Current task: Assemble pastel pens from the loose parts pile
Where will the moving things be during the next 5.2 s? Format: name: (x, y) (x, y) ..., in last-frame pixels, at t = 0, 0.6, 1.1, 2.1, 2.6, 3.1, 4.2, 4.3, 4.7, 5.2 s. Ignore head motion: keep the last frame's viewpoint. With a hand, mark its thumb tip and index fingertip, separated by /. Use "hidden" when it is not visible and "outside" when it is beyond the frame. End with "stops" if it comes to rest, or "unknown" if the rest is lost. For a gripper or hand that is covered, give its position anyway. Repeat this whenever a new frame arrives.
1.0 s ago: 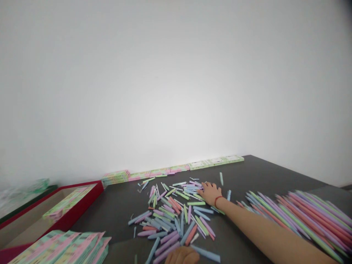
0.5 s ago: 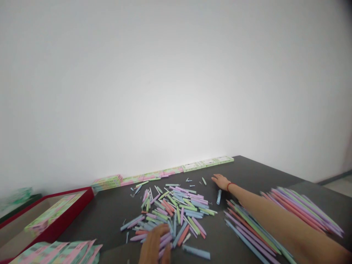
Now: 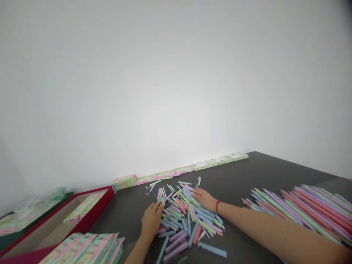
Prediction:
pile of loose pastel pen parts: (181, 219) (185, 223) (188, 231) (190, 234) (190, 234) (186, 226) (187, 233) (185, 231) (186, 231) (184, 229)
left hand: (159, 210)/(162, 205) (158, 197)/(161, 198) unknown
right hand: (193, 196)/(191, 193) (189, 190)/(187, 193) (185, 179)/(185, 176) (184, 178)/(184, 175) (186, 177)/(186, 174) (188, 189)/(187, 186) (181, 181)/(180, 178) (183, 182)/(182, 179) (216, 167)/(216, 165) (196, 182)/(195, 180)

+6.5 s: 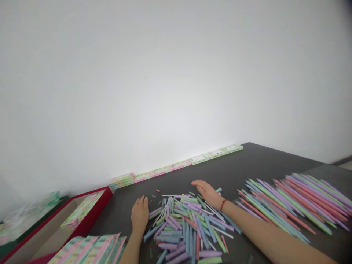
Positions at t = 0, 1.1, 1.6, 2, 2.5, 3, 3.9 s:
pile of loose pastel pen parts: (188, 226) (187, 232) (184, 224) (184, 224) (184, 224) (190, 233) (191, 233)
left hand: (148, 203)/(147, 198) (172, 201)/(172, 197) (155, 199)/(161, 196) (154, 198)/(161, 197) (157, 198)/(161, 194) (169, 203)/(172, 198) (172, 216)/(175, 199)
right hand: (198, 186)/(191, 185) (191, 200)/(191, 199) (216, 204)/(208, 197) (204, 192)/(196, 189) (172, 185)/(170, 181) (185, 200)/(178, 202) (186, 215)/(183, 215)

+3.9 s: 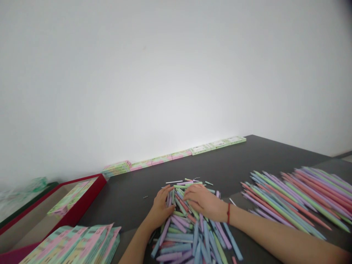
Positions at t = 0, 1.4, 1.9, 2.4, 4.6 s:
pile of loose pastel pen parts: (190, 224) (188, 224) (187, 223) (192, 218) (200, 225)
right hand: (187, 206)/(183, 205) (225, 260)/(210, 244) (214, 253)/(195, 224) outside outside

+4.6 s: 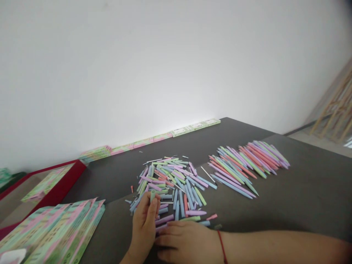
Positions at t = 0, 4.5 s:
pile of loose pastel pen parts: (172, 189) (164, 187)
left hand: (155, 199)/(158, 206) (171, 205)/(176, 219)
right hand: (168, 261)/(159, 258) (175, 193)/(178, 194)

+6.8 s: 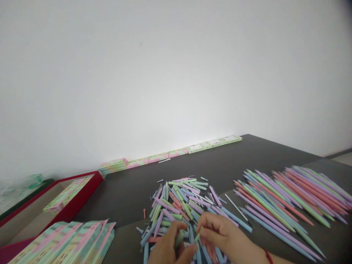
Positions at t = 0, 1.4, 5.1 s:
green pen barrel: (179, 238) (185, 222) (181, 233)
small green pen plunger: (198, 235) (201, 214) hidden
left hand: (183, 234)/(183, 228) (188, 217)/(190, 216) (185, 220)/(187, 234)
right hand: (197, 231)/(199, 237) (202, 208)/(202, 215) (203, 206)/(200, 206)

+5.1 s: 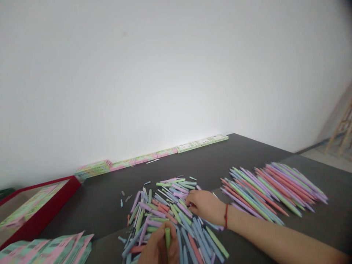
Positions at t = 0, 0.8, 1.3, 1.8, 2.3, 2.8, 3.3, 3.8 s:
green pen barrel: (168, 241) (165, 241) (161, 239) (161, 242) (155, 232) (162, 226) (168, 228) (168, 230)
green pen cap with clip: hidden hidden (179, 210) (174, 216) (178, 207) (184, 229) (188, 230) (193, 240)
left hand: (172, 226)/(174, 240) (162, 220)/(166, 220) (160, 218)/(161, 218) (164, 221)/(165, 225) (154, 215)/(153, 213) (159, 214)/(157, 214) (165, 222)/(162, 216) (167, 217)/(164, 215)
right hand: (192, 207)/(189, 208) (191, 218)/(189, 219) (190, 215)/(189, 212) (183, 216)/(182, 214) (182, 205)/(184, 204) (175, 245)/(174, 240) (179, 244)/(181, 242) (179, 243)/(166, 243)

